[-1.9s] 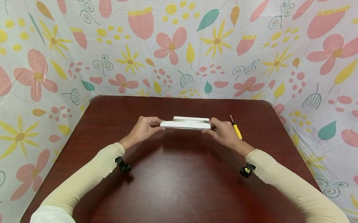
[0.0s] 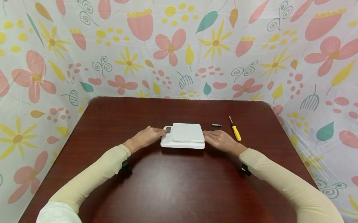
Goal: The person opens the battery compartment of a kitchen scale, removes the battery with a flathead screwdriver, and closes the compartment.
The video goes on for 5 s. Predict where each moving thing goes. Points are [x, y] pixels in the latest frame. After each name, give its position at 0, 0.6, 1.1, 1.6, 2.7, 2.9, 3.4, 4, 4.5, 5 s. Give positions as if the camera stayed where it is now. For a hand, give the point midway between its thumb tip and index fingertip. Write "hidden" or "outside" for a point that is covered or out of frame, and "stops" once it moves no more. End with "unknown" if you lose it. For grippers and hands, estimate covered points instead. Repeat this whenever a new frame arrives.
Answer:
right hand: [209, 137] [210, 138] [209, 140] [209, 141] [213, 145] [211, 149] [205, 155] [204, 156] [204, 154] [206, 146]

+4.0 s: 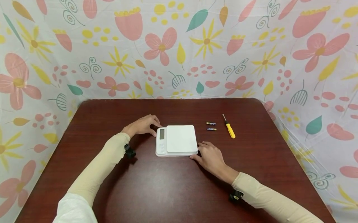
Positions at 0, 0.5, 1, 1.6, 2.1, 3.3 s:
left hand: [166, 132] [165, 133] [162, 136] [163, 143] [168, 151] [169, 152]
right hand: [199, 155] [199, 153] [201, 145] [199, 128] [196, 123] [193, 121]

